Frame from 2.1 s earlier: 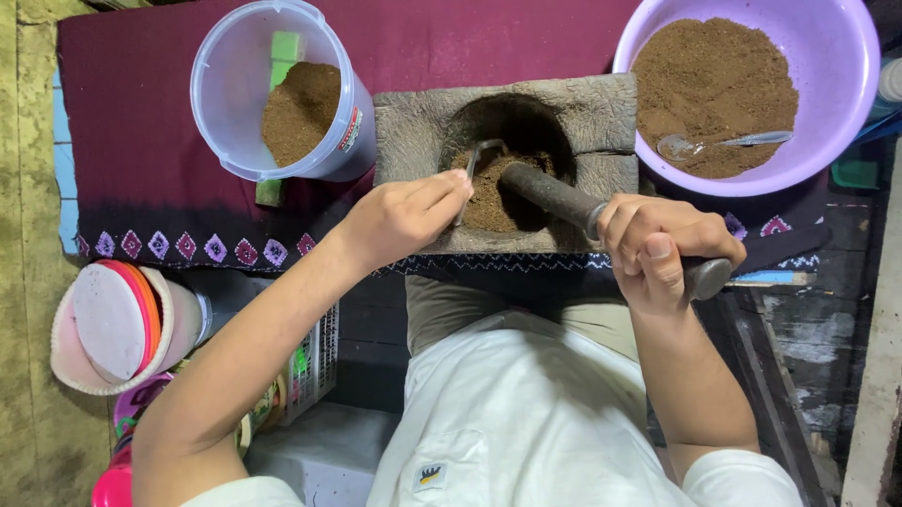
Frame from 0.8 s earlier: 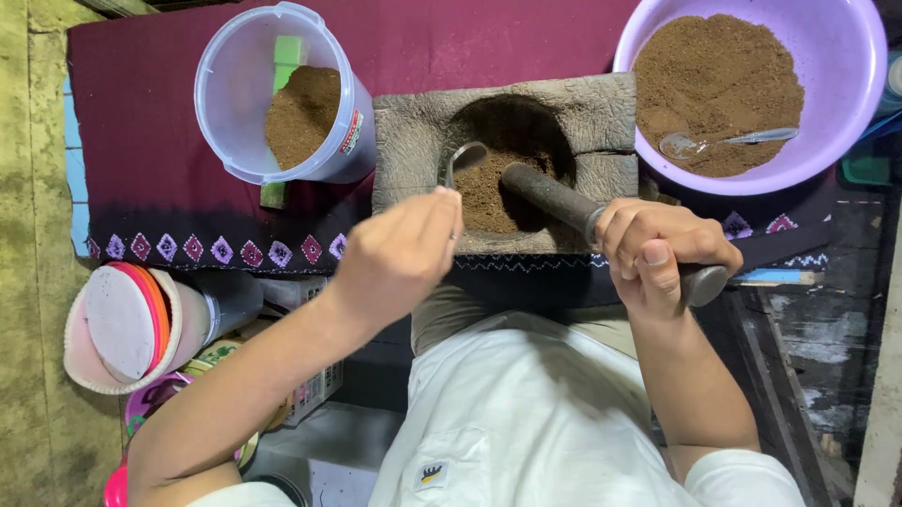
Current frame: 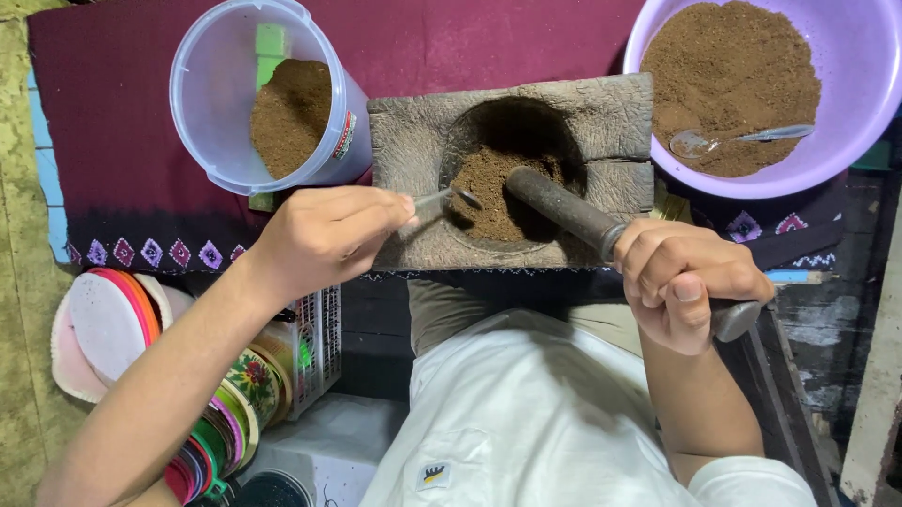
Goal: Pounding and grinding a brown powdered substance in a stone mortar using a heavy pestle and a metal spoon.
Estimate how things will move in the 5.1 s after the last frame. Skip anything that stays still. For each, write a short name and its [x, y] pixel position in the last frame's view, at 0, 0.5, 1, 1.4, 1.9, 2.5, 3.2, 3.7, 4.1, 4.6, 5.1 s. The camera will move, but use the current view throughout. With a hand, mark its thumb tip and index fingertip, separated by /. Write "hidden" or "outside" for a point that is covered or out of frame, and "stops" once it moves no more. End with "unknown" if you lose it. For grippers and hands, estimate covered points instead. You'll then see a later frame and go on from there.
dark heavy pestle: [612, 239] [615, 238] [618, 238] [704, 269] [755, 299] [752, 329] [748, 327] [711, 307] [672, 247] [543, 100] [516, 102]
metal spoon: [430, 201] [440, 225] [457, 237] [459, 229] [476, 206] [507, 214] [419, 192] [452, 211] [435, 187] [549, 187] [533, 190]
left hand: [391, 215]/[406, 221] [412, 230]/[419, 227] [446, 252]/[442, 248] [454, 241]/[450, 243] [472, 222]/[466, 228] [472, 239]/[495, 234] [419, 218]/[410, 231] [453, 220]/[436, 248] [445, 185]/[438, 184] [560, 173]/[551, 164] [549, 152]/[558, 134]
right hand: [684, 279]/[673, 304] [687, 279]/[670, 305] [702, 271]/[682, 297] [865, 410]/[783, 374] outside/[837, 430] outside/[836, 466] outside/[822, 448] [831, 424]/[799, 413] [761, 291]/[766, 332] [511, 62]/[531, 44] [549, 159]/[558, 167]

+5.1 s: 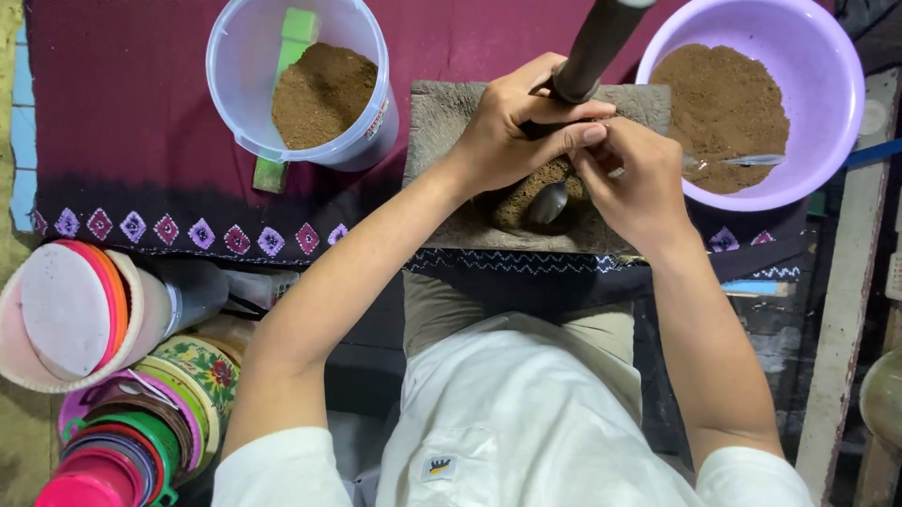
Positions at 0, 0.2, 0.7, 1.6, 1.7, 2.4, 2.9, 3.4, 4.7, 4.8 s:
dark heavy pestle: [574, 82] [550, 72] [495, 49] [509, 30] [510, 29] [511, 35] [511, 31] [503, 36] stops
metal spoon: [569, 172] [584, 178] [602, 206] [546, 214] [546, 208] [568, 217] [593, 190] [596, 188] [564, 169] [561, 185]
left hand: [598, 130]/[608, 114] [585, 100]/[581, 88] [541, 3]/[541, 51] [556, 3]/[541, 58] [555, 4]/[541, 57] [559, 9]/[542, 65] [558, 10]/[546, 63] [552, 9]/[537, 65] [552, 16]/[542, 54] [552, 15]/[540, 55]
right hand: [580, 148]/[589, 156] [587, 172]/[598, 174] [645, 231]/[640, 231] [601, 224]/[584, 212] [598, 214]/[580, 206] [624, 214]/[602, 199] [635, 185]/[612, 167] [636, 148]/[639, 155] [580, 203]/[587, 210] [573, 200]/[579, 195]

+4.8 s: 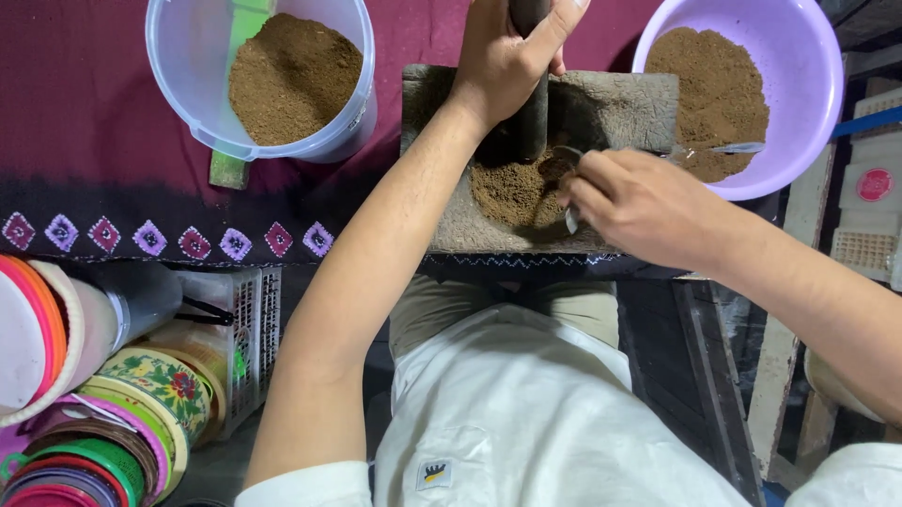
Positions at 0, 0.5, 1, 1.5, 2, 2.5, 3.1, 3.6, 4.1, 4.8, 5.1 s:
dark heavy pestle: [528, 21] [527, 21] [530, 21] [532, 17] [537, 10] stops
metal spoon: [571, 183] [553, 190] [573, 172] [591, 177] [608, 158] [569, 212] [531, 193] [535, 189] [538, 170] [525, 198] [567, 204]
left hand: outside/[566, 44] [588, 2]/[563, 44] [589, 2]/[560, 59] outside/[563, 49] outside/[568, 50] outside/[577, 35] outside/[576, 35] outside/[575, 32] stops
right hand: [583, 199]/[591, 194] [566, 187]/[585, 194] [568, 182]/[594, 182] [585, 186]/[601, 180] [617, 169]/[609, 168] [568, 215]/[577, 215] [532, 201]/[539, 201] [533, 193]/[550, 199] [526, 165]/[515, 141] [515, 198]/[498, 171] [564, 207]/[534, 193]

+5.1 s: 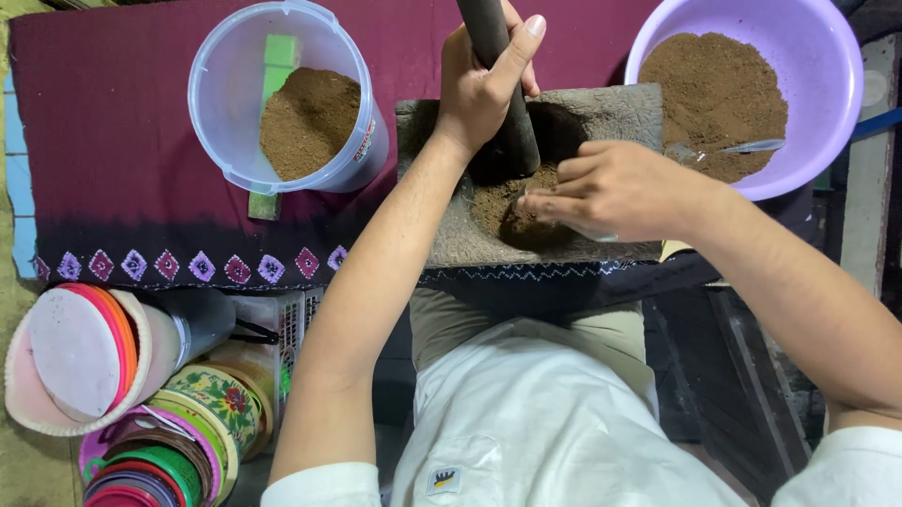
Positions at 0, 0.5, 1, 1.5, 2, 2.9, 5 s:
dark heavy pestle: [489, 39] [490, 41] [490, 37] [491, 32] [495, 41] [498, 60] [580, 204]
metal spoon: [552, 214] [537, 232] [573, 198] [581, 199] [803, 99] [773, 190] hidden
left hand: [543, 24]/[529, 57] [541, 23]/[527, 55] [544, 22]/[529, 57] [545, 21]/[530, 57] [549, 21]/[537, 59] [489, 75]/[483, 72] [486, 120]/[454, 104]
right hand: [550, 217]/[520, 205] [538, 241]/[514, 230] [557, 193]/[590, 206] [567, 191]/[585, 197] [783, 81]/[768, 88] [734, 199]/[752, 170] [649, 176]/[667, 208]

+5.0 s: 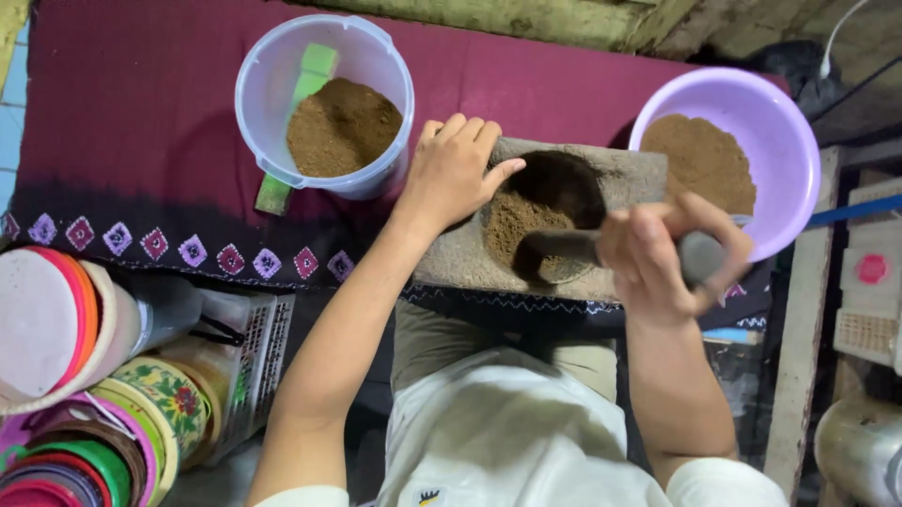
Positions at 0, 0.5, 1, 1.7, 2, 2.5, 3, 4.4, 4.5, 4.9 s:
dark heavy pestle: [613, 248] [607, 242] [660, 268] [604, 261] [616, 259] [566, 216] [555, 225] [537, 189] [549, 205] [568, 215]
left hand: [524, 162]/[494, 143] [523, 167]/[493, 147] [520, 167]/[492, 147] [517, 170]/[493, 147] [513, 167]/[496, 146] [506, 158]/[500, 148] [501, 157]/[498, 147] stops
right hand: [679, 232]/[692, 262] [626, 208]/[655, 241] [750, 302]/[764, 319] [639, 253]/[643, 261] [711, 309]/[670, 285] [622, 183]/[595, 210] [668, 266]/[664, 237] [576, 147]/[559, 177] [609, 171]/[586, 198] [627, 200]/[590, 216]

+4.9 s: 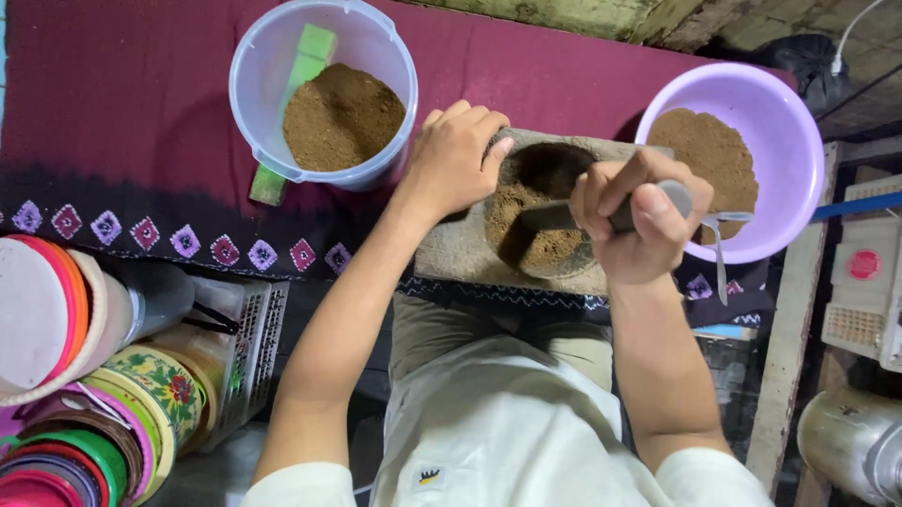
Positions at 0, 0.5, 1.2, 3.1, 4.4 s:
dark heavy pestle: [585, 211] [668, 235] [624, 196] [621, 241] [584, 171]
right hand: [649, 198]/[606, 212] [759, 245]/[732, 235] [667, 147]/[640, 177] [670, 235]/[637, 242] [622, 101]/[601, 137]

